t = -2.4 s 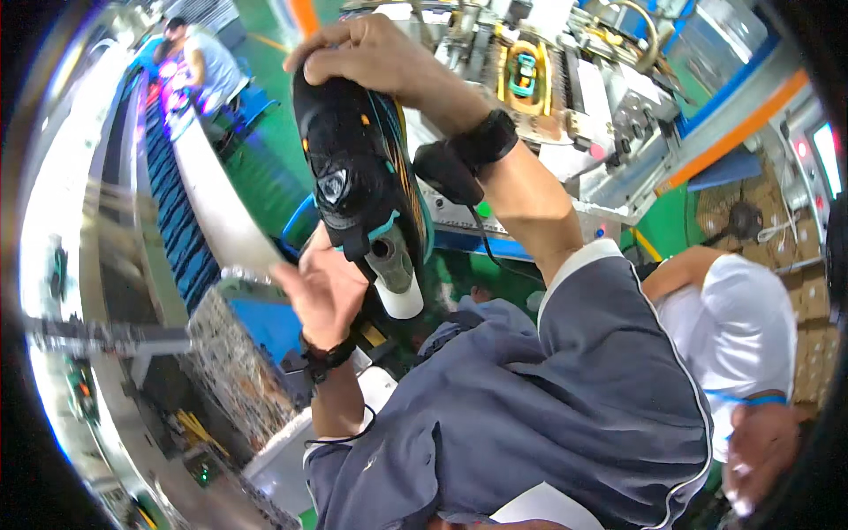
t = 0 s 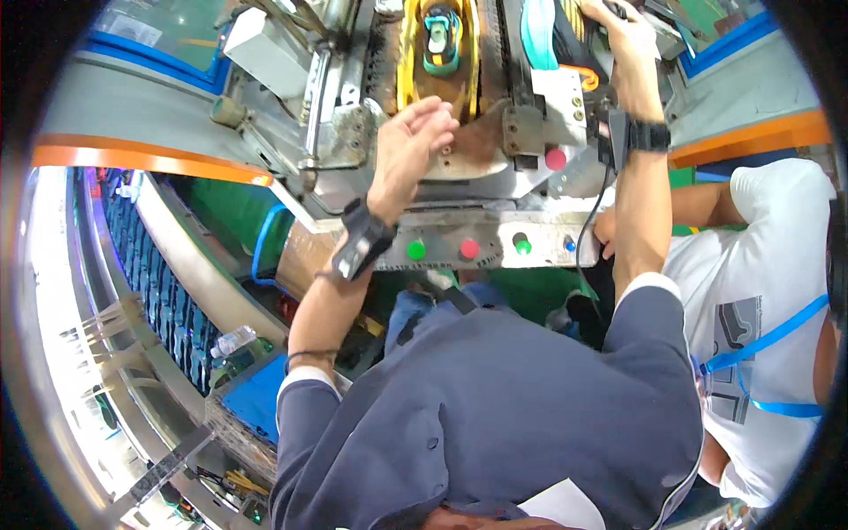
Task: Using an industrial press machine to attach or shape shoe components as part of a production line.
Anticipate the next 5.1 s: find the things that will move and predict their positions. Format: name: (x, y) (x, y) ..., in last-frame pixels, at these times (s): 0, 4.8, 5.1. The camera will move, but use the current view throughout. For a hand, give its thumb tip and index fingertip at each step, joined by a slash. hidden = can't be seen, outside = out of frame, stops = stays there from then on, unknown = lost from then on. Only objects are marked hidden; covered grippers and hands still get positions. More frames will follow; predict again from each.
black sneaker with teal sole: (556, 33) hidden (426, 42)
black sneaker with yellow-teal sole: (441, 37) (339, 336) (337, 342)
left hand: (443, 113)/(440, 101) (338, 372)/(340, 358) (336, 384)/(333, 367)
right hand: (592, 6)/outside outside (487, 77)/(485, 72)

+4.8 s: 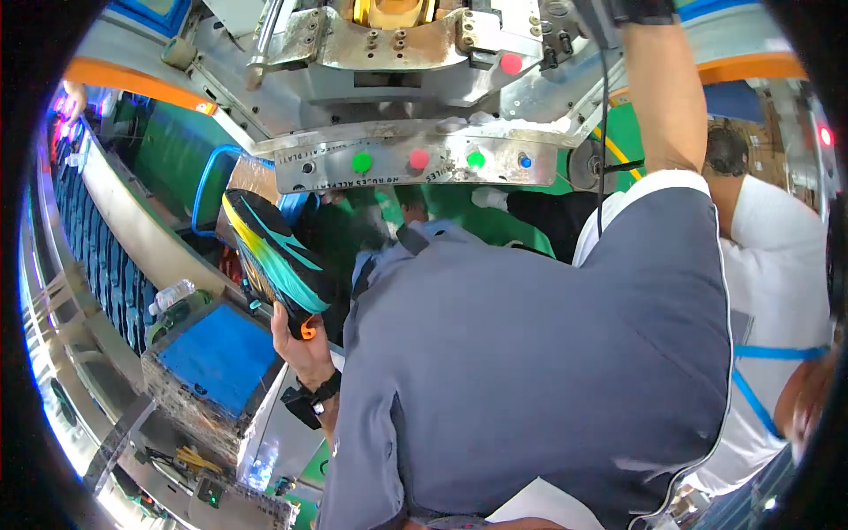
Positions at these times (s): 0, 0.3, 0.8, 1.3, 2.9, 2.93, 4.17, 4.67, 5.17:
black sneaker with yellow-teal sole: (276, 261) (262, 298) (255, 346) (257, 312) (275, 260) (275, 259) (264, 363) (267, 348) (258, 329)
left hand: (273, 305)/(276, 289) (272, 321)/(270, 304) (288, 356)/(272, 344) (298, 341)/(276, 329) (282, 312)/(272, 299) (282, 312)/(272, 299) (284, 380)/(279, 361) (291, 376)/(282, 357) (306, 339)/(288, 324)
right hand: outside outside outside (364, 169)/(358, 150) (348, 193)/(339, 187) (343, 190)/(333, 186) unknown

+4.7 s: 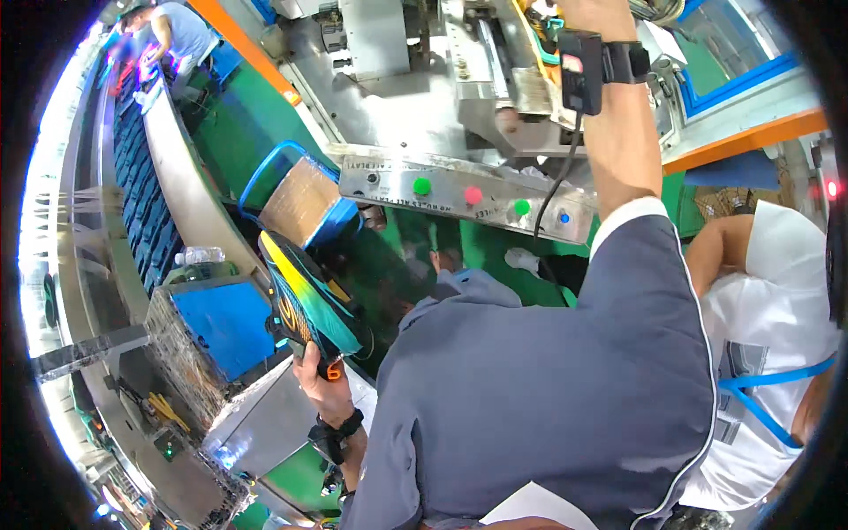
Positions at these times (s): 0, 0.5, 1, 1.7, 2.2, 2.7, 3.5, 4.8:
black sneaker with yellow-teal sole: (307, 299) (332, 270) (336, 266) (338, 435) (315, 475) (309, 496) stops
black sneaker with teal sole: hidden hidden hidden hidden (159, 508) (154, 502) (204, 422) (587, 45)
black sneaker with yellow-teal sole: (546, 33) (546, 33) (546, 33) (546, 33) (546, 33) (546, 33) (546, 33) (492, 25)
left hand: (309, 349)/(305, 330) (338, 316)/(323, 301) (350, 301)/(331, 285) (344, 434)/(344, 432) (311, 469)/(317, 469) (305, 472)/(301, 485) (206, 429)/(225, 376) (489, 35)/(489, 38)
right hand: outside (420, 30)/(410, 46) outside (103, 405)/(101, 402) (135, 501)/(123, 488) (145, 503)/(136, 488) (196, 414)/(178, 428) (588, 32)/(613, 44)

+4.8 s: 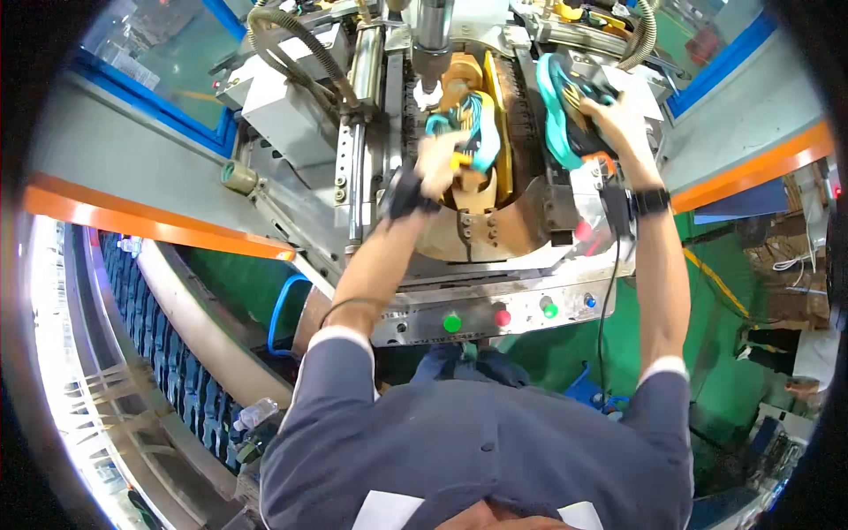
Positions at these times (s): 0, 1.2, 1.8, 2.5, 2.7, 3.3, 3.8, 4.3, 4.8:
black sneaker with teal sole: (572, 109) (470, 121) (470, 121) hidden hidden hidden hidden hidden hidden
black sneaker with yellow-teal sole: (466, 130) (367, 417) (388, 476) outside outside outside stops
black sneaker with yellow-teal sole: hidden hidden hidden hidden outside outside outside (390, 427) (603, 183)
black sneaker with teal sole: hidden hidden hidden hidden hidden hidden hidden (583, 308) (470, 114)
left hand: (464, 136)/(464, 136) (373, 454)/(374, 449) (420, 486)/(411, 479) (432, 529)/(434, 526) outside outside outside (382, 423)/(374, 394) (475, 129)/(449, 129)
right hand: (578, 105)/(603, 102) (423, 319)/(421, 313) (434, 341)/(423, 332) outside outside outside unknown

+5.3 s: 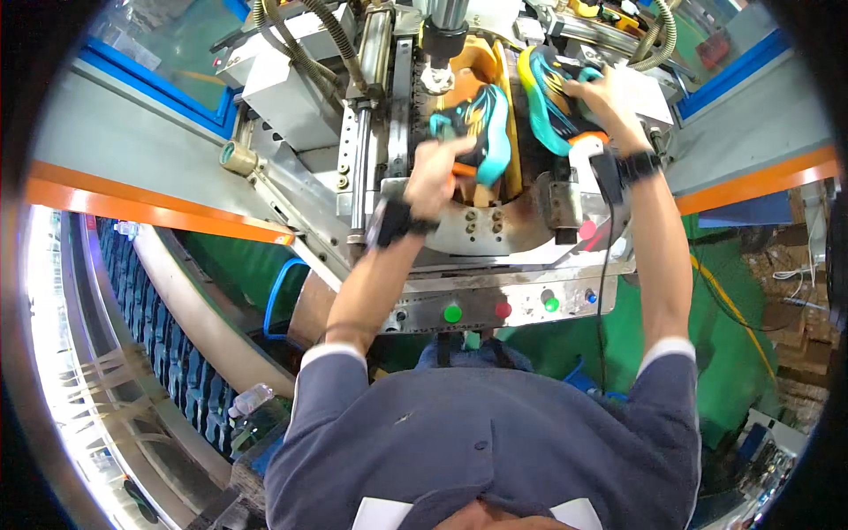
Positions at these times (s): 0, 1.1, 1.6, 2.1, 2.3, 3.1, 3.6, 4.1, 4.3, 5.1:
black sneaker with yellow-teal sole: (559, 101) (454, 111) (454, 111) (454, 111) (454, 111) (454, 111) hidden hidden hidden hidden
black sneaker with teal sole: (474, 132) (372, 428) (426, 502) (426, 512) (452, 525) (434, 522) stops
left hand: (465, 142)/(465, 142) (394, 434)/(384, 420) (434, 494)/(434, 490) (431, 506)/(439, 511) (435, 502)/(444, 517) (392, 486)/(392, 470) (413, 442)/(417, 433) (406, 438)/(401, 420) (397, 441)/(390, 425) (409, 445)/(391, 444)
right hand: (561, 86)/(581, 78) (428, 298)/(422, 295) (403, 314)/(398, 305) (357, 438)/(353, 435) (320, 480)/(319, 471) (289, 449)/(283, 444) (357, 387)/(356, 378) (348, 378)/(349, 370) (350, 388)/(352, 379) (383, 446)/(378, 445)

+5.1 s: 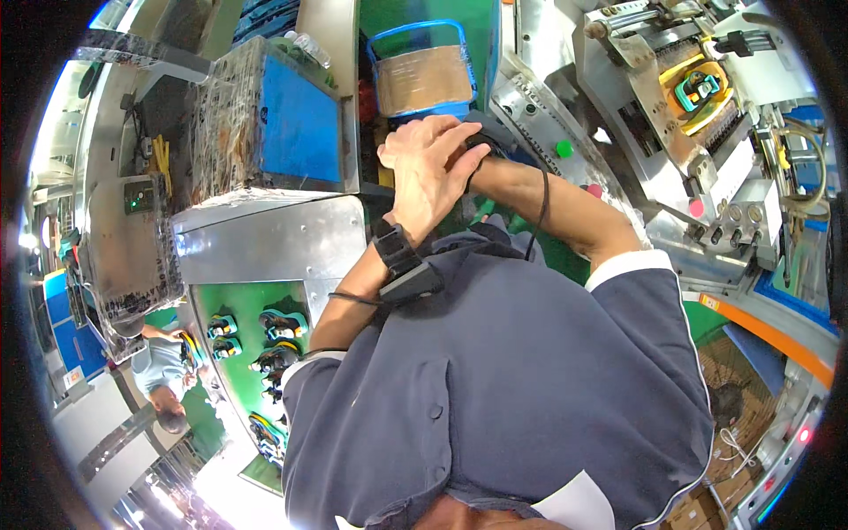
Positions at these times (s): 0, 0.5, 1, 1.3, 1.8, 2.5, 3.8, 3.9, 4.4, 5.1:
black sneaker with yellow-teal sole: hidden hidden hidden (61, 302) (70, 292) (52, 263) (743, 166) (748, 195) (744, 162) (692, 94)
black sneaker with teal sole: (698, 90) (698, 90) (698, 90) (698, 90) (698, 90) (698, 90) (698, 90) (776, 106) (742, 75) (419, 50)
left hand: (478, 153)/(473, 129) (487, 185)/(477, 139) (331, 206)/(300, 183) (249, 185)/(227, 179) (262, 150)/(240, 133) (185, 185)/(184, 153) (693, 83)/(681, 80) (703, 98)/(685, 87) (692, 100)/(689, 106) (447, 34)/(443, 34)
right hand: (391, 169)/(386, 165) (380, 187)/(374, 179) (325, 106)/(324, 103) (102, 89)/(88, 89) (72, 229)/(61, 240) (70, 195)/(55, 185) (744, 184)/(761, 183) (756, 208)/(774, 212) (758, 157)/(767, 173) (691, 83)/(710, 94)

